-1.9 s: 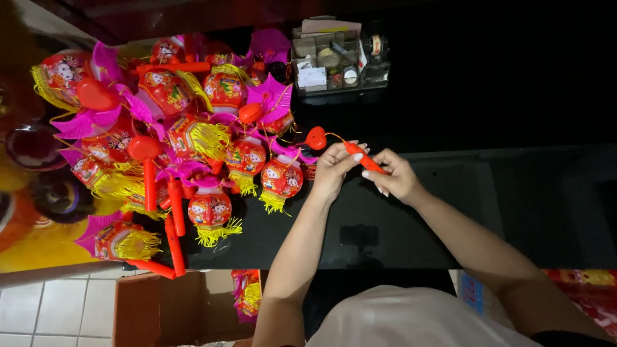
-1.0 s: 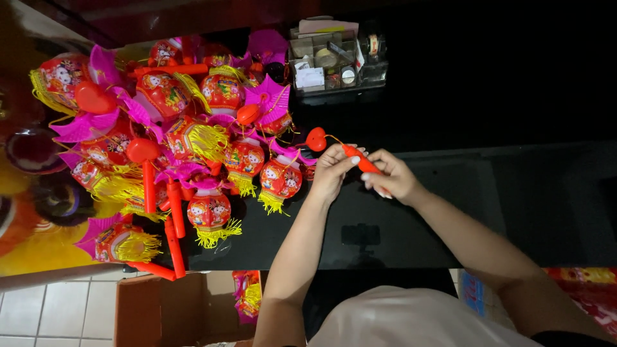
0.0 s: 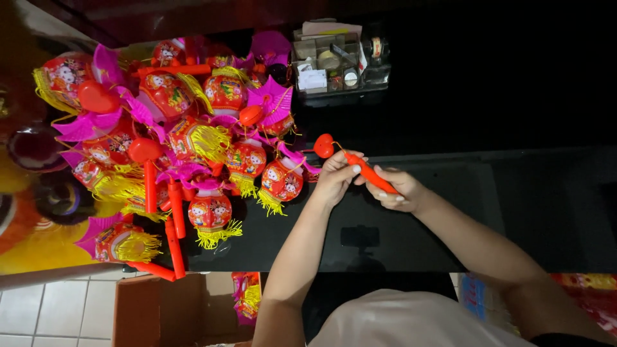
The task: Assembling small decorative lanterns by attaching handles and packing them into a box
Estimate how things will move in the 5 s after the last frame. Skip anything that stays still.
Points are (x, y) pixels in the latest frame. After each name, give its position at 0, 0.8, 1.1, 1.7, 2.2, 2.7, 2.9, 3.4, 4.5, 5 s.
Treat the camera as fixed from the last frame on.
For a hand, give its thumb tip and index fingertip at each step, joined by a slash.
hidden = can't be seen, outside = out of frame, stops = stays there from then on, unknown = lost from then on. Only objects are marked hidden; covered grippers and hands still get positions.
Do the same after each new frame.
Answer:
red lantern with pink top and yellow tassel: (281, 180) (281, 180) (281, 180) (302, 169) (325, 185) (341, 190) (340, 190) (343, 205) (341, 220) (350, 225)
red plastic lantern handle: (371, 174) (372, 177) (376, 165) (379, 166) (384, 167) (377, 181) (376, 182) (375, 189) (388, 203) (380, 207)
left hand: (360, 167)/(361, 154) (365, 168)/(365, 153) (379, 200)/(375, 174) (320, 185)/(290, 135) (327, 178)/(312, 159) (333, 183)/(336, 172) (333, 184)/(335, 172) (352, 226)/(331, 181) (315, 211)/(320, 194) (353, 223)/(354, 197)
right hand: (373, 160)/(382, 191) (371, 162)/(383, 192) (381, 159)/(372, 172) (380, 163)/(373, 175) (387, 156)/(378, 157) (377, 164)/(370, 172) (375, 166)/(368, 171) (372, 198)/(371, 195) (389, 195)/(382, 188) (379, 201)/(370, 199)

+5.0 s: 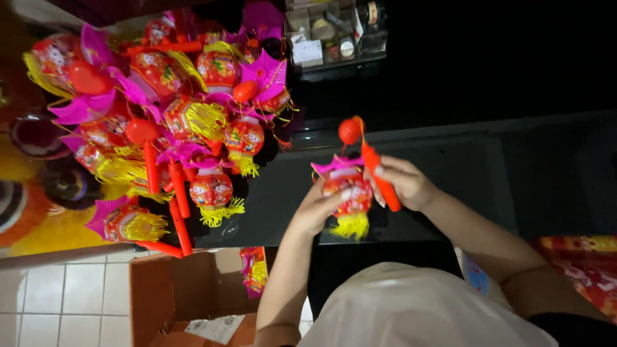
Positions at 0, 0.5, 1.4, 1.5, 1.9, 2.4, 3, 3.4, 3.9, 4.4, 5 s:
red lantern with pink top and yellow tassel: (346, 191) (338, 185) (287, 170) stops
red plastic lantern handle: (380, 177) (396, 148) (382, 145) (377, 147) (369, 139) (357, 136) (367, 136) (368, 136) stops
left hand: (352, 193)/(354, 168) (332, 183)/(337, 170) (372, 134)/(378, 127) (371, 137)/(375, 122) (356, 130)/(355, 117) (342, 132)/(339, 120) (342, 130)/(342, 118) (347, 131)/(346, 119) stops
right hand: (378, 171)/(370, 169) (404, 130)/(375, 138) (382, 146)/(375, 143) (376, 149)/(367, 146) (375, 150)/(371, 138) (382, 143)/(384, 152) (378, 147)/(388, 139) (383, 143)/(383, 144) (386, 140)/(381, 146) (377, 144)/(381, 132) (379, 149)/(387, 139)

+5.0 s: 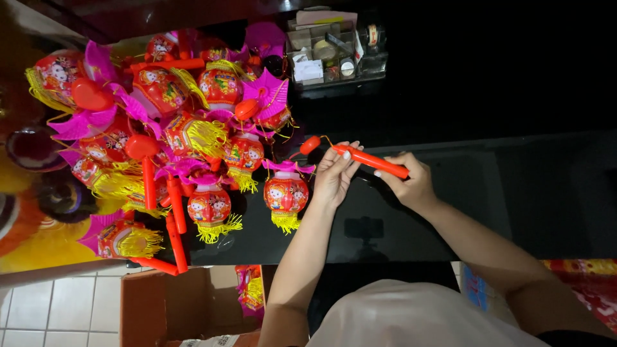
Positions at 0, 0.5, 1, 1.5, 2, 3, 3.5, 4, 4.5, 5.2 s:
red plastic lantern handle: (371, 161) (370, 159) (372, 160) (372, 161) (354, 184) (391, 135) (358, 155) (363, 143) (375, 147) (352, 164)
blue and white battery: hidden hidden hidden hidden hidden (342, 172) (345, 159) (354, 145) (339, 142) (339, 142)
blue and white battery: hidden hidden hidden hidden hidden (347, 172) (350, 162) (358, 150) stops
left hand: (349, 154)/(348, 142) (349, 152)/(347, 142) (350, 154)/(348, 143) (346, 150)/(346, 144) (337, 144)/(347, 140) (339, 145)/(353, 144) (337, 144)/(348, 139) (322, 143)/(332, 139) (341, 147)/(340, 144) (335, 147)/(336, 148)
right hand: (379, 171)/(387, 161) (380, 168)/(379, 168) (384, 166)/(384, 165) (380, 168)/(385, 160) (364, 190)/(350, 190) (391, 119)/(387, 119) (351, 170)/(355, 151) (357, 154)/(364, 141) (365, 148)/(369, 138) (361, 177)/(360, 181)

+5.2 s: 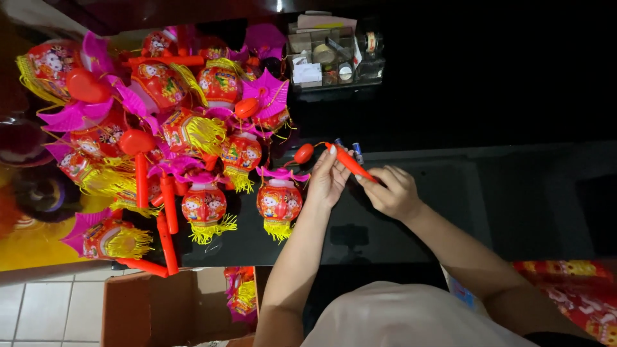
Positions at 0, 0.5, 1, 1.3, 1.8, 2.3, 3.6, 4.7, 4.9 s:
red lantern with pink top and yellow tassel: (279, 201) (279, 201) (279, 201) (279, 201) (279, 201) (279, 201) (279, 201) (299, 197) (301, 202)
red plastic lantern handle: (353, 166) (362, 170) (363, 168) (364, 167) (364, 167) (363, 166) (365, 167) (373, 171) (380, 165)
left hand: (335, 149)/(336, 150) (344, 153)/(344, 145) (347, 155)/(346, 143) (348, 156)/(347, 143) (347, 156)/(346, 144) (347, 156)/(346, 145) (351, 160)/(349, 148) (319, 212)/(292, 163) (319, 201)/(271, 164)
right hand: (362, 178)/(361, 182) (363, 178)/(371, 174) (366, 174)/(372, 170) (363, 176)/(372, 167) (363, 180)/(371, 165) (366, 175)/(369, 162) (369, 177)/(370, 167) (381, 175)/(373, 178) (389, 170)/(375, 172)

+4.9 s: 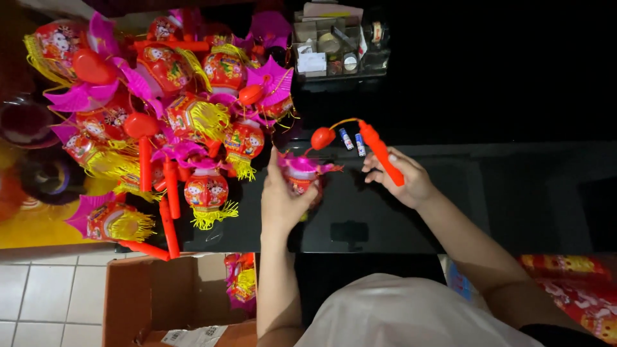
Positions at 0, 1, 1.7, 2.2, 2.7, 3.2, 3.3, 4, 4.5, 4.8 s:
red lantern with pink top and yellow tassel: (302, 186) (320, 204) (228, 298) (234, 264) stops
red plastic lantern handle: (381, 152) (369, 236) (242, 275) hidden hidden hidden hidden hidden hidden hidden
red lantern with pink top and yellow tassel: (272, 92) (272, 92) (272, 92) (272, 92) (272, 92) (272, 92) (272, 92) (272, 92) (287, 87) (287, 77)
left hand: (320, 186)/(273, 149) (306, 247)/(307, 219) (194, 302)/(225, 290) (188, 309)/(189, 304) (231, 161)/(186, 147) (199, 125)/(192, 92) (201, 130)/(189, 96) (233, 137)/(199, 94) (266, 100)/(266, 84) (261, 90)/(254, 65)
right hand: (390, 157)/(376, 159) (350, 221)/(340, 203) (245, 282)/(241, 276) (240, 282)/(234, 274) (331, 153)/(333, 126) (341, 151)/(337, 132) stops

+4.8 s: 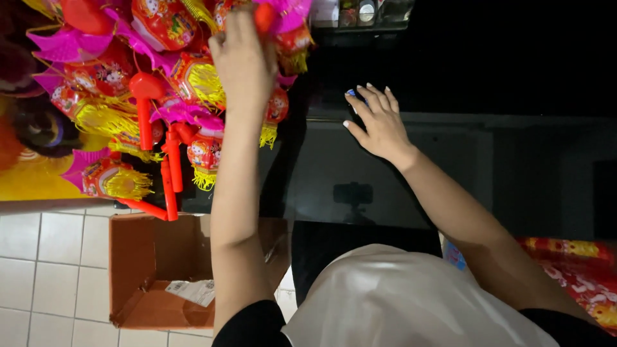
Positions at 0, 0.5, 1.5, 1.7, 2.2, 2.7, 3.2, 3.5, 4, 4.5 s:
red lantern with pink top and yellow tassel: (289, 29) (315, 52) (355, 114) (355, 147) (382, 219) (315, 130) (325, 135) (328, 135) (324, 129) (329, 132)
red plastic lantern handle: hidden (290, 135) (377, 169) (423, 171) (415, 142) (404, 119) (387, 124) (386, 126) stops
left hand: (261, 43)/(252, 11) (274, 43)/(247, 15) (386, 219)/(373, 124) (337, 225)/(319, 116) (355, 217)/(391, 143) (305, 143)/(330, 111) (312, 159)/(329, 117) (317, 157)/(328, 108) (304, 126)/(319, 104) (309, 143)/(326, 112)
right hand: (346, 122)/(347, 95) (354, 115)/(370, 81) (356, 175)/(363, 153) (399, 179)/(404, 159) (394, 146)/(388, 138) (394, 122)/(403, 102) (393, 116)/(376, 115) (390, 116)/(378, 126) (387, 119)/(376, 122) (385, 123)/(375, 125)

